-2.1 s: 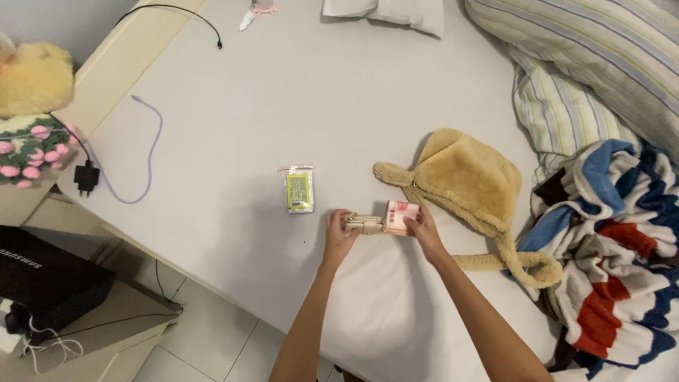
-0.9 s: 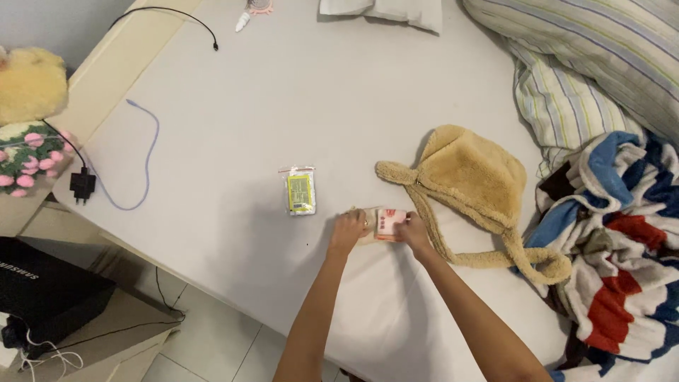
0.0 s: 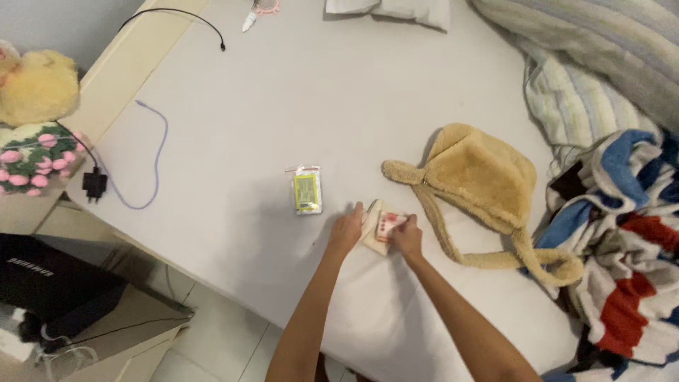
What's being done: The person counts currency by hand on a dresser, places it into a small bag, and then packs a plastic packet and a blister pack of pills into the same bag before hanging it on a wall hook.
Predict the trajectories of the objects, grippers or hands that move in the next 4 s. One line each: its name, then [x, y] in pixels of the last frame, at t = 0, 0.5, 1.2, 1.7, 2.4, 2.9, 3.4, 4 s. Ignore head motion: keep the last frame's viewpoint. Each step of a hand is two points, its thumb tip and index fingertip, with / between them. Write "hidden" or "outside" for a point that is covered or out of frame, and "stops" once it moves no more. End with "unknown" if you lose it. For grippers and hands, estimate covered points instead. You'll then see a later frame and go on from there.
cream and pink wallet: [382, 227] [383, 217] [426, 238] [483, 249] [435, 230] [451, 221] [492, 245] [461, 246]
tan furry shoulder bag: [481, 176] [481, 176] [481, 176] [486, 180] [491, 195] [477, 192] [462, 194] [473, 190]
left hand: [359, 218]/[360, 209] [373, 228]/[379, 223] [406, 212]/[409, 208] [432, 191]/[441, 166] [440, 199]/[434, 199] [417, 195]/[424, 176] [415, 213]/[428, 206] [439, 202]/[456, 198]
right hand: [396, 228]/[404, 221] [385, 223]/[393, 216] [428, 227]/[435, 226] [485, 245]/[488, 240] [430, 255]/[431, 223] [452, 244]/[455, 215] [489, 256]/[498, 237] [466, 239]/[458, 232]

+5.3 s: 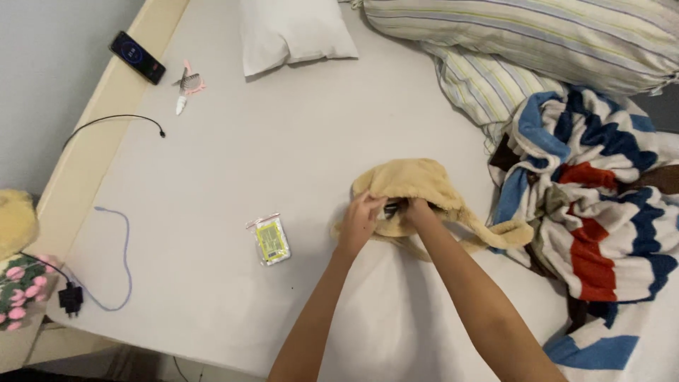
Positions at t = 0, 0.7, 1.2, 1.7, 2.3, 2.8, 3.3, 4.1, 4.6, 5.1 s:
tan furry shoulder bag: [405, 191] [402, 200] [394, 200] [394, 194] [389, 206] [395, 206] [395, 206] hidden hidden hidden
clear zip packet with yellow label: [271, 240] [271, 240] [271, 240] [271, 240] [271, 240] [271, 240] [220, 267] outside hidden outside
left hand: [376, 208]/[390, 197] [386, 229]/[384, 211] [442, 219]/[439, 217] [371, 215]/[368, 217] [315, 240]/[312, 246] [163, 370]/[185, 365] [140, 368]/[150, 360] outside outside outside
right hand: [390, 196]/[398, 183] [461, 215]/[455, 209] [455, 222]/[454, 208] [460, 201]/[461, 192] [411, 210]/[407, 196] [268, 246]/[283, 236] [228, 273]/[230, 269] outside unknown

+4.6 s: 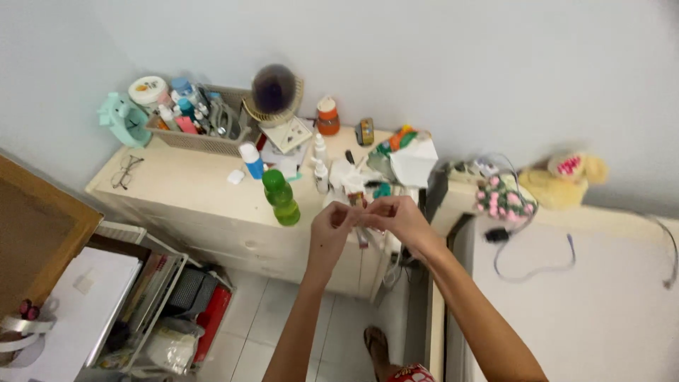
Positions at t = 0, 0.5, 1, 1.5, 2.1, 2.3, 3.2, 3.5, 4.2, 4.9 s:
clear zip packet with yellow label: [363, 225] [358, 176] [347, 165] [356, 148] [331, 138] [321, 146] [314, 148] [317, 144] [327, 135] [340, 140]
purple pill blister pack: hidden hidden hidden hidden hidden hidden hidden hidden [377, 107] [367, 127]
crumpled white tissue: [350, 176] [350, 176] [350, 176] [350, 176] [350, 176] [350, 176] [350, 176] [352, 159] [355, 151] [355, 151]
left hand: [356, 207]/[354, 219] [360, 164]/[358, 168] [341, 155]/[340, 160] [351, 147]/[345, 143] [349, 151]/[334, 128] [341, 160]/[325, 136] [335, 162]/[319, 137] [338, 155]/[322, 131] [346, 149]/[332, 123] [364, 166]/[348, 125]
right hand: [359, 220]/[362, 215] [357, 167]/[357, 167] [359, 158]/[360, 163] [367, 142]/[369, 147] [377, 157]/[376, 163] [381, 174]/[382, 175] [364, 171]/[368, 169] [365, 154]/[367, 140] [378, 104]/[384, 98] [385, 118]/[387, 126]

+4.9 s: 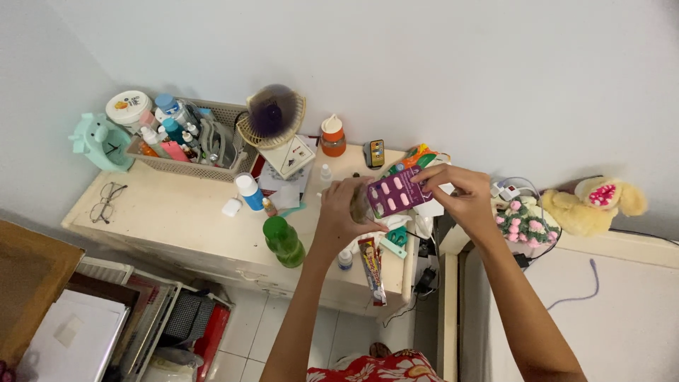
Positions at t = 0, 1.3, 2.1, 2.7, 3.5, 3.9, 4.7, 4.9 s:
clear zip packet with yellow label: [362, 204] [370, 201] [374, 205] [368, 204] [380, 206] [472, 263] outside outside
purple pill blister pack: [398, 193] [371, 202] [373, 210] [366, 210] [375, 209] [461, 264] outside outside
left hand: [390, 231]/[370, 181] [403, 221]/[385, 168] [356, 173]/[353, 173] [364, 183]/[349, 151] [368, 186]/[340, 156] [474, 241]/[460, 194] outside outside
right hand: [421, 183]/[424, 194] [399, 191]/[370, 201] [395, 184]/[394, 172] [372, 192]/[374, 185] [407, 195]/[413, 198] [509, 274]/[517, 267] outside outside

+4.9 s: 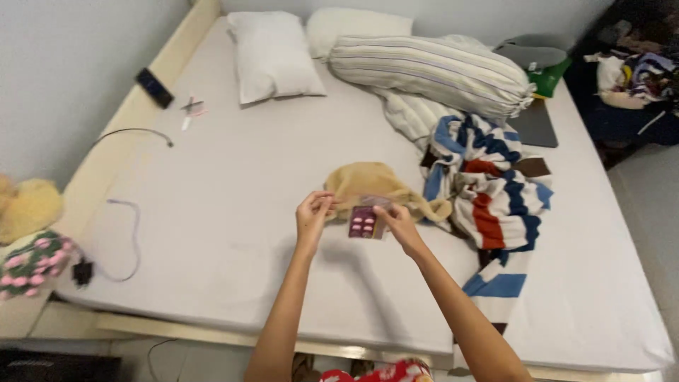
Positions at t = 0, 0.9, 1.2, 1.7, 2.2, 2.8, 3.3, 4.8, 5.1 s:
tan furry shoulder bag: [366, 186] [372, 202] [373, 202] [362, 204] [361, 210] [363, 203] [363, 206] [353, 205] [352, 207]
clear zip packet with yellow label: [368, 219] [387, 237] [363, 237] [388, 218] [418, 220] [371, 216] [360, 193] hidden hidden
purple pill blister pack: [363, 222] [390, 239] [364, 238] [387, 220] [419, 221] [371, 215] [358, 187] hidden hidden
left hand: [332, 197]/[334, 193] [344, 208]/[342, 208] [346, 204]/[343, 201] [321, 195]/[323, 199] [347, 209]/[348, 197] [352, 179]/[352, 165] [341, 190]/[353, 169] [382, 194]/[385, 193] [310, 195]/[312, 194]
right hand: [373, 207]/[377, 215] [367, 206]/[365, 213] [350, 211]/[354, 213] [384, 201]/[386, 205] [411, 196]/[410, 202] [373, 206]/[371, 209] [377, 187]/[379, 191] [418, 204]/[413, 198] [418, 199]/[414, 194]

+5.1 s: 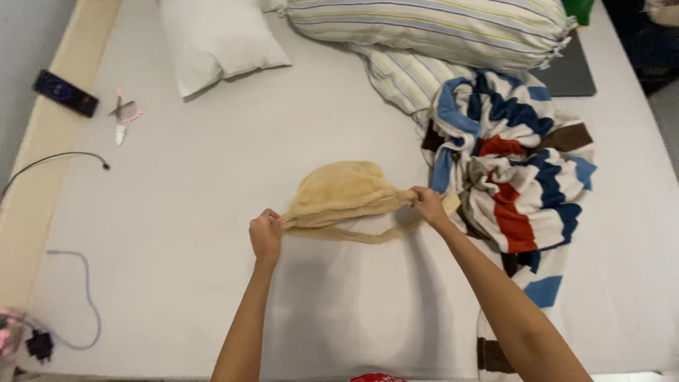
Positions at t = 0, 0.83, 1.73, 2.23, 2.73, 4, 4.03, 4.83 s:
tan furry shoulder bag: [342, 194] [354, 176] outside outside outside outside outside outside
left hand: [278, 220]/[280, 219] [276, 158]/[280, 163] unknown
right hand: [414, 198]/[408, 193] [546, 187]/[547, 167] unknown

